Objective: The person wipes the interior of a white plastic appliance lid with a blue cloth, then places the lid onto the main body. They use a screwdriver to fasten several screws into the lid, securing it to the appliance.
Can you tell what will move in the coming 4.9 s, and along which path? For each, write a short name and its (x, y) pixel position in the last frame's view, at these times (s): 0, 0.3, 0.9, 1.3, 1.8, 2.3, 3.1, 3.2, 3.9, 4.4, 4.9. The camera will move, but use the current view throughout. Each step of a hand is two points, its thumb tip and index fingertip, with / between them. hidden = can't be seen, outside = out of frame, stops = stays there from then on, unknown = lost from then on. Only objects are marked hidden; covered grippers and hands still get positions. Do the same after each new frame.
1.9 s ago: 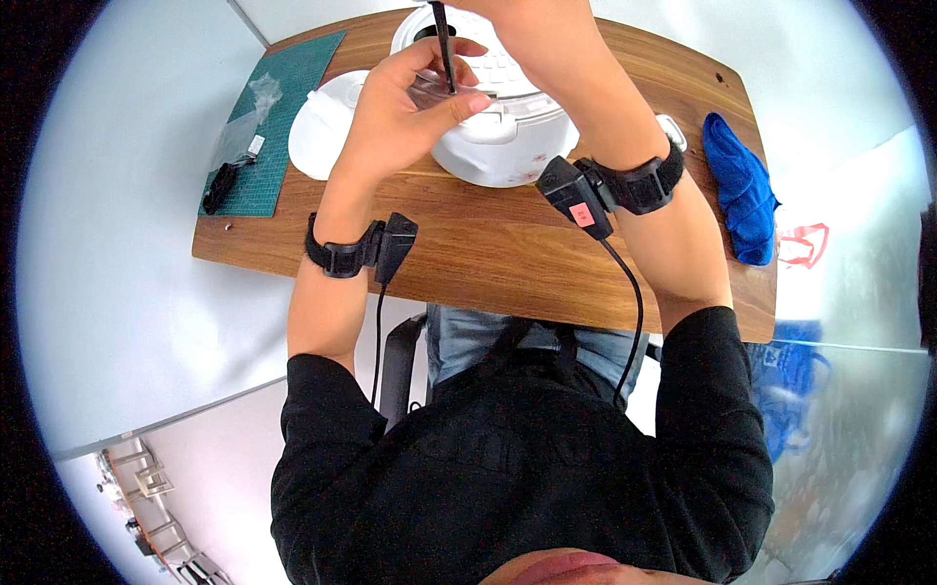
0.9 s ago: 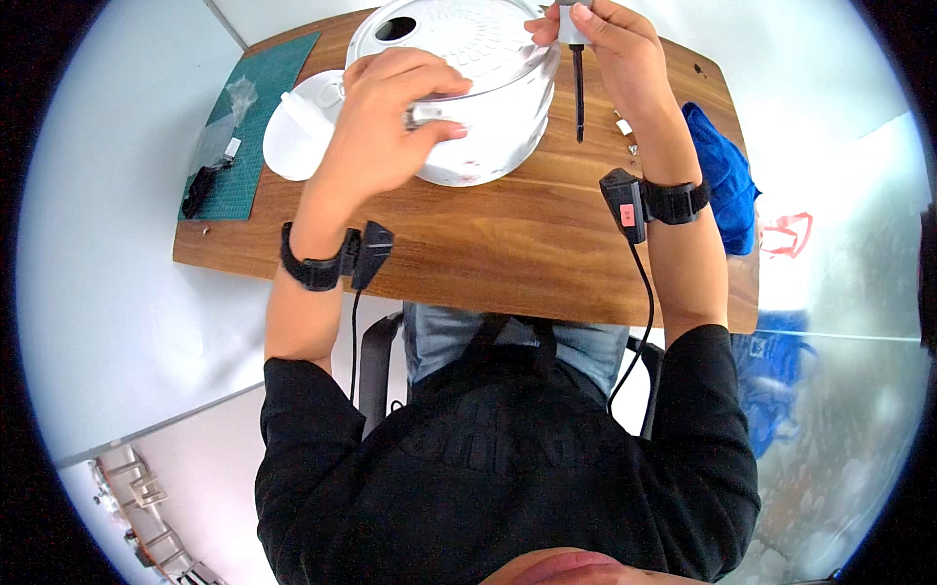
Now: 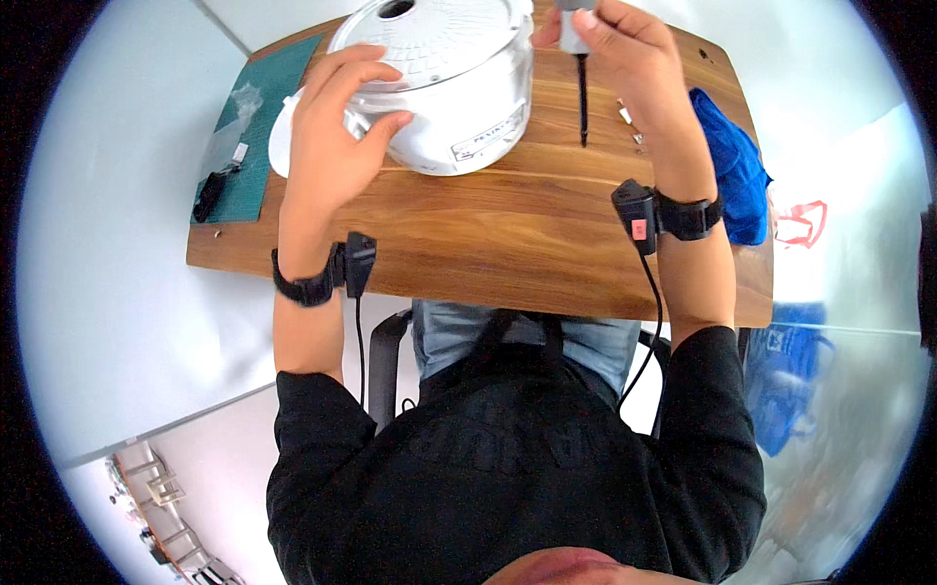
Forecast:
gray-handled screwdriver with black shaft: (580, 53) (681, 73) (699, 86) (697, 84) (689, 74) (678, 67) (667, 66) (667, 65) (667, 66) (662, 73) (670, 58)
small metal screw: hidden hidden hidden hidden hidden (619, 127) (608, 128) (609, 128) (609, 132) (608, 147) (607, 144)
left hand: (403, 110)/(387, 80) (570, 157)/(571, 133) (628, 156)/(624, 141) (637, 152)/(633, 144) (631, 127)/(631, 124) (617, 127)/(621, 117) (610, 131)/(616, 115) (609, 129)/(616, 114) (610, 133)/(615, 116) (608, 145)/(623, 126) (600, 148)/(606, 131)
right hand: (561, 13)/(538, 25) (683, 32)/(677, 34) (697, 51)/(695, 53) (694, 49)/(695, 52) (695, 35)/(693, 24) (688, 31)/(685, 21) (676, 29)/(675, 21) (678, 30)/(675, 21) (675, 31)/(674, 24) (669, 41)/(658, 30) (676, 38)/(667, 17)

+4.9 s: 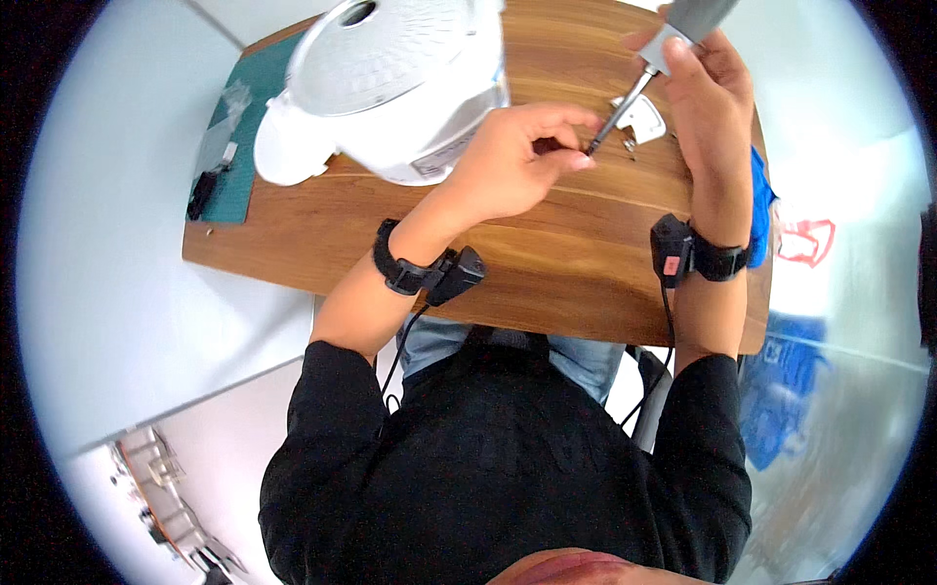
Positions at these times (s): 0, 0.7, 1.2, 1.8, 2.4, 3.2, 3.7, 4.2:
gray-handled screwdriver with black shaft: (659, 61) (366, 1) (352, 17) (354, 16) (351, 27) (349, 29) (343, 34) (344, 38)
small metal screw: (587, 155) (395, 86) (392, 91) (372, 98) stops
left hand: (579, 159)/(586, 140) (396, 87)/(398, 48) (391, 93)/(392, 60) (391, 75)/(390, 60) (395, 68)/(398, 56) (391, 65)/(395, 40) (394, 64)/(396, 57) (391, 67)/(393, 55)
right hand: (666, 37)/(657, 13) outside outside outside outside outside outside outside

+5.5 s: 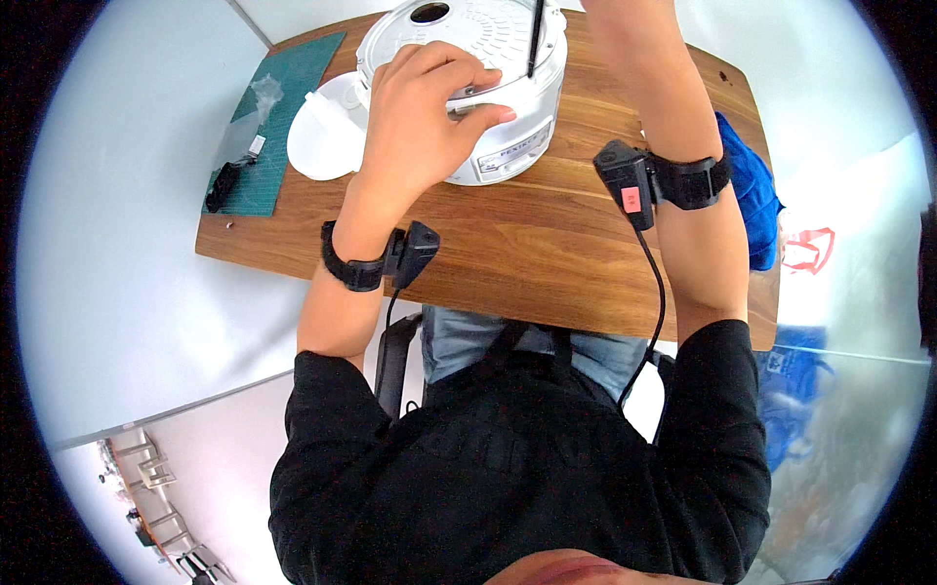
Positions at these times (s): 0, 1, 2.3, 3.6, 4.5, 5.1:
gray-handled screwdriver with black shaft: (537, 20) (564, 64) (709, 118) (673, 100) (619, 72) (474, 44)
small metal screw: hidden hidden hidden (621, 138) (587, 130) (471, 78)
left hand: (506, 113)/(489, 80) (417, 124)/(419, 85) (640, 171)/(637, 162) (622, 141)/(634, 128) (583, 133)/(591, 112) (465, 77)/(472, 52)
right hand: outside (533, 34)/(525, 46) (713, 82)/(717, 98) (706, 56)/(694, 65) outside/(620, 4) outside

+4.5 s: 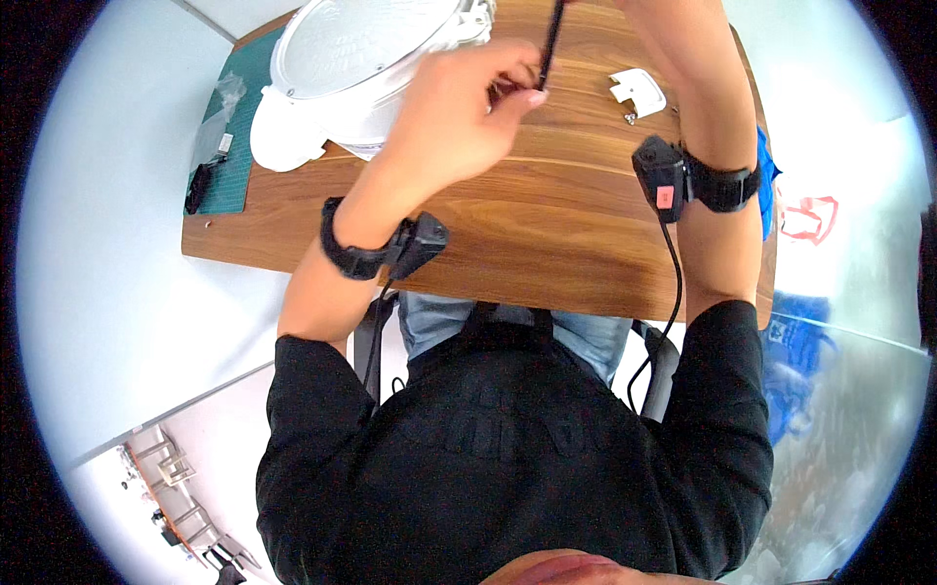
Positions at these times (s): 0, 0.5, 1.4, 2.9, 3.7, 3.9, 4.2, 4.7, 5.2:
gray-handled screwdriver with black shaft: (555, 23) (379, 20) (366, 34) (365, 20) (364, 22) (359, 16) (360, 17) (363, 21) (372, 20)
small metal screw: (539, 92) (399, 53) (377, 71) (385, 64) (379, 67) (378, 67) (381, 67) (383, 66) (389, 64)
left hand: (535, 96)/(543, 73) (392, 53)/(397, 26) (380, 46)/(386, 24) (389, 24)/(396, 11) (382, 27)/(385, 9) (383, 26)/(380, 12) (379, 24)/(389, 6) (382, 22)/(384, 12) (382, 26)/(380, 21)

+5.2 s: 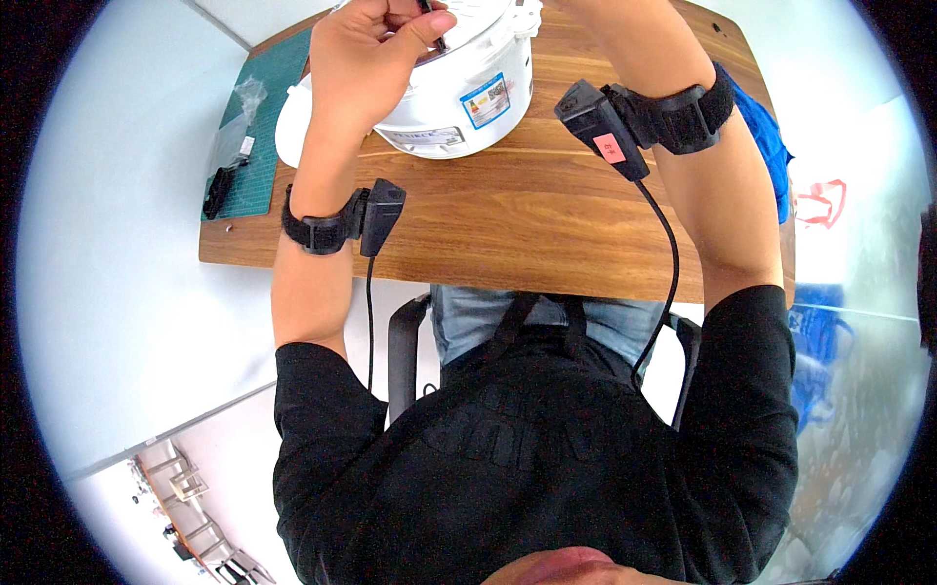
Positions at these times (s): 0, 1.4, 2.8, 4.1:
gray-handled screwdriver with black shaft: (426, 9) (398, 19) (567, 15) (709, 67)
left hand: (418, 24)/(413, 20) (435, 38)/(430, 12) (431, 100)/(402, 61) (630, 114)/(629, 109)
right hand: outside outside outside (711, 34)/(716, 18)

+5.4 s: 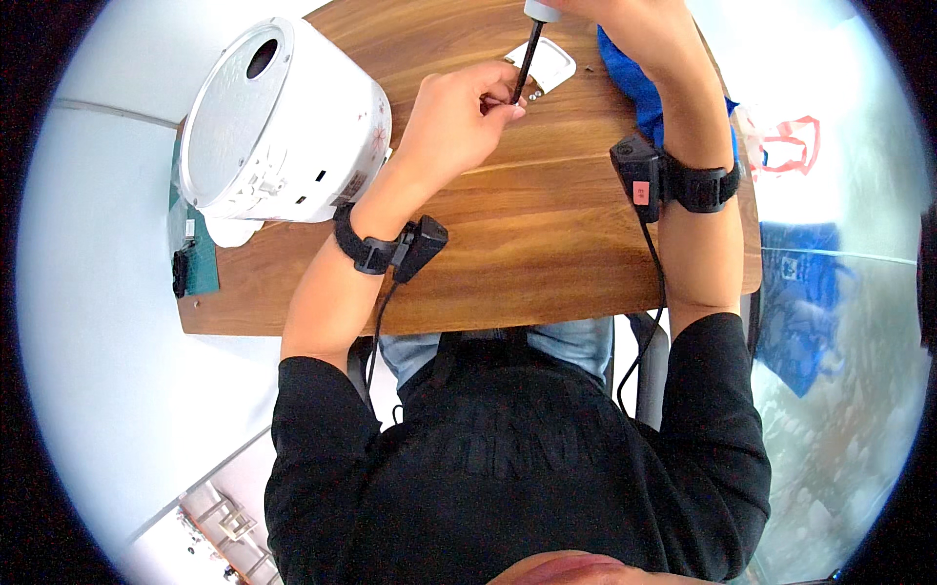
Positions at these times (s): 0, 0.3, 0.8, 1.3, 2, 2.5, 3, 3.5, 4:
gray-handled screwdriver with black shaft: (537, 26) (522, 44) (366, 25) (209, 124) (209, 151) (218, 140) (215, 147) (215, 144) (214, 131)
small metal screw: (514, 105) (511, 123) (408, 107) (268, 125) (276, 126) (237, 167) (235, 171) (236, 169) (242, 164)
left hand: (513, 106)/(516, 84) (510, 121)/(515, 107) (411, 115)/(408, 66) (261, 142)/(254, 109) (264, 139)/(261, 107) (261, 123)/(261, 104) (255, 118)/(264, 101) (257, 112)/(262, 99) (260, 112)/(257, 85)
right hand: outside (509, 4)/outside outside (115, 80)/(127, 28) (112, 105)/(116, 47) (123, 96)/(135, 42) (111, 128)/(136, 69) (122, 126)/(141, 73) (141, 110)/(157, 71)

